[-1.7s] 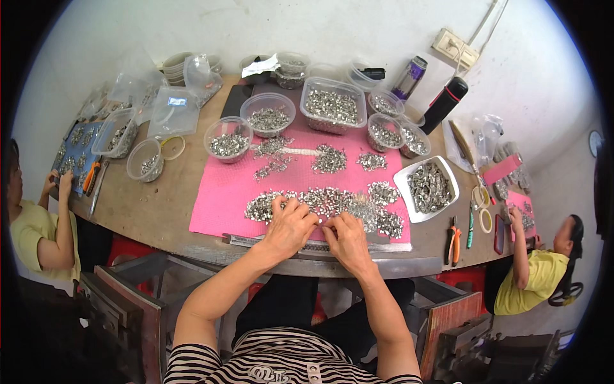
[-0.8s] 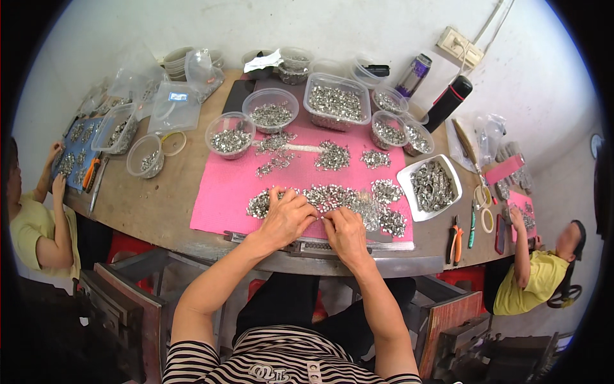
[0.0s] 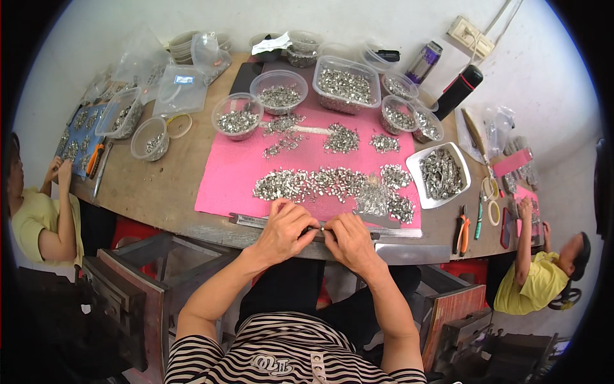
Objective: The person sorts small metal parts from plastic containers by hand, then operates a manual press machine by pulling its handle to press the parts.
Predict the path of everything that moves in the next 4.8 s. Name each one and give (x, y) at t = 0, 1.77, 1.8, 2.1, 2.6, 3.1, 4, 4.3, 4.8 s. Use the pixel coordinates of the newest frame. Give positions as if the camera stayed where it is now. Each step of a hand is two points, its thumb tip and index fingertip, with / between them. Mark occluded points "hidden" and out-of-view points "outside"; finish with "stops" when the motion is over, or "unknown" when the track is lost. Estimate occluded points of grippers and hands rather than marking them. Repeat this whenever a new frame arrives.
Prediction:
left hand: (314, 231)/(314, 225) (330, 213)/(334, 190) (329, 216)/(333, 193) (317, 211)/(319, 205) (327, 193)/(328, 188) (320, 208)/(319, 206) (325, 229)/(325, 223) (327, 223)/(325, 216) (322, 194)/(321, 190)
right hand: (328, 232)/(330, 227) (344, 213)/(344, 199) (344, 216)/(343, 202) (355, 213)/(353, 207) (343, 207)/(347, 205) (342, 219)/(344, 215) (337, 232)/(337, 228) (348, 216)/(349, 211) (341, 209)/(343, 208)

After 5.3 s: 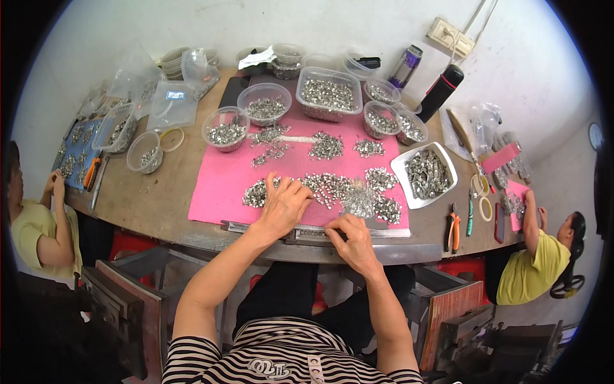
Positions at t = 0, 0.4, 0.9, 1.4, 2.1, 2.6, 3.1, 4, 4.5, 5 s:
left hand: (309, 201)/(308, 197) (309, 200)/(309, 197) (308, 201)/(306, 197) (309, 200)/(308, 196) (305, 202)/(304, 199) (319, 219)/(320, 215) (327, 239)/(328, 232) (325, 235)/(328, 227) (328, 220)/(330, 206) (312, 230)/(316, 218)
right hand: (328, 232)/(329, 230) (330, 208)/(332, 206) (331, 235)/(333, 231) (330, 204)/(332, 202) (335, 236)/(336, 231) (337, 207)/(339, 207) (341, 235)/(342, 232) (339, 232)/(340, 228) (338, 232)/(340, 227) (337, 228)/(332, 219)

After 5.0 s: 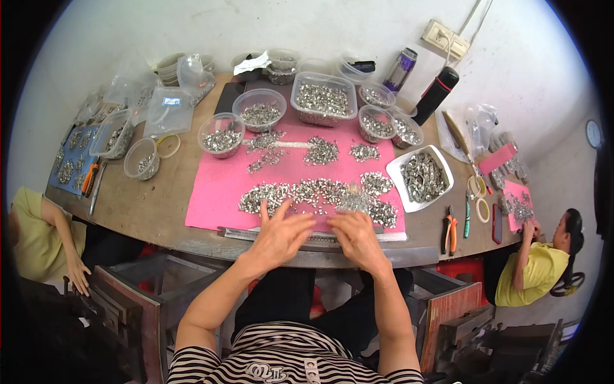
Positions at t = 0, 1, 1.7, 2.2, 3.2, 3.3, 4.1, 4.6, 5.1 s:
long flat metal strip: (250, 235) (250, 235) (250, 235) (249, 240) (316, 244) stops
left hand: (307, 235)/(311, 222) (315, 215)/(314, 212) (313, 240)/(314, 232) (234, 252)/(230, 234) (327, 252)/(331, 242) (325, 253)/(331, 243) (306, 164)/(300, 162) (322, 197)/(320, 192) (312, 226)/(311, 224)
right hand: (333, 233)/(327, 224) (341, 237)/(340, 236) (343, 239)/(346, 234) (356, 240)/(360, 233) (367, 230)/(366, 226) (374, 194)/(372, 191) (361, 165)/(362, 163) (360, 166)/(364, 165) (355, 162)/(360, 163)

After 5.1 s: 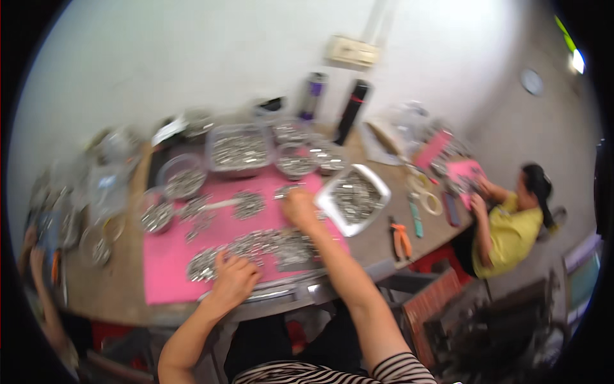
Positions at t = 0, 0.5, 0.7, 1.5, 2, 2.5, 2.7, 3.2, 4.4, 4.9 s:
left hand: (256, 276)/(256, 274) (247, 276)/(245, 274) (243, 279)/(241, 277) (274, 289)/(274, 288) (278, 290)/(277, 288) (275, 298)/(274, 282) (272, 297)/(274, 283) (272, 298)/(273, 282) (239, 221)/(237, 218) (239, 242)/(234, 243)
right hand: (283, 201)/(289, 200) (273, 198)/(277, 197) (266, 218)/(268, 216) (301, 272)/(303, 268) (302, 270)/(305, 269) (297, 267)/(304, 266) (302, 268)/(308, 268) (293, 284)/(295, 283) (256, 216)/(257, 212) (265, 241)/(269, 239)

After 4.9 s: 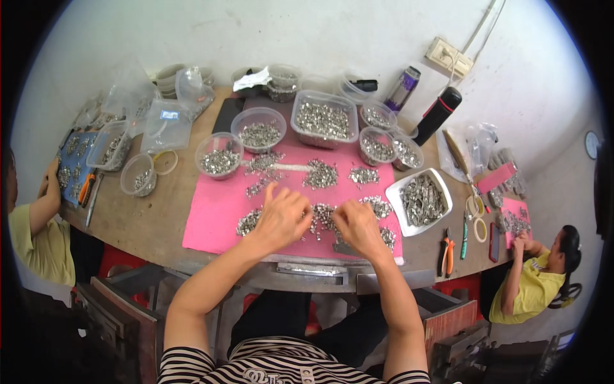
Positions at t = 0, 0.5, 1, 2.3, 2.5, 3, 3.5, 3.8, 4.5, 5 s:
left hand: (309, 210)/(304, 209) (316, 247)/(316, 246) (313, 248)/(315, 247) (325, 270)/(326, 265) (325, 276)/(328, 270) (330, 241)/(333, 237) (340, 240)/(342, 237) (329, 242)/(337, 236) (321, 265)/(321, 262) (326, 268)/(327, 265)
right hand: (334, 217)/(339, 215) (332, 247)/(335, 245) (337, 269)/(339, 266) (347, 265)/(345, 262) (348, 256)/(348, 252) (339, 244)/(342, 242) (342, 269)/(346, 266) (341, 269)/(344, 266) (342, 275)/(344, 271) (350, 271)/(353, 267)

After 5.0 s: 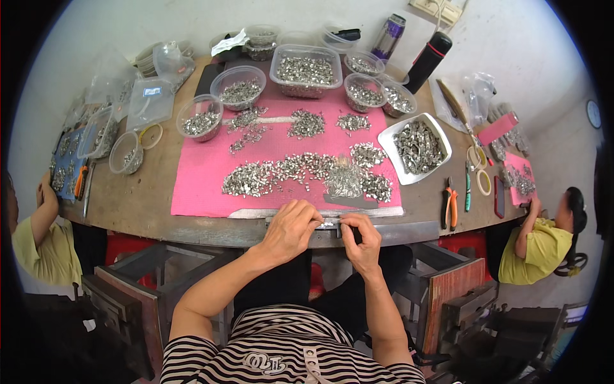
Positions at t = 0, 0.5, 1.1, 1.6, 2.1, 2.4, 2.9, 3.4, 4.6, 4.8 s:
left hand: (316, 223)/(316, 219) (316, 223)/(316, 219) (313, 229)/(313, 217) (311, 230)/(316, 218) (312, 232)/(317, 217) (313, 231)/(317, 217) (312, 231)/(317, 218) (282, 190)/(281, 188) (277, 213)/(275, 210) (282, 223)/(281, 219)
right hand: (343, 225)/(345, 220) (343, 225)/(344, 220) (336, 200)/(331, 196) (335, 200)/(338, 197) (337, 194)/(342, 193) (341, 193)/(340, 189) (341, 199)/(339, 195) (338, 199)/(339, 196) (328, 227)/(328, 223) (332, 225)/(333, 216)

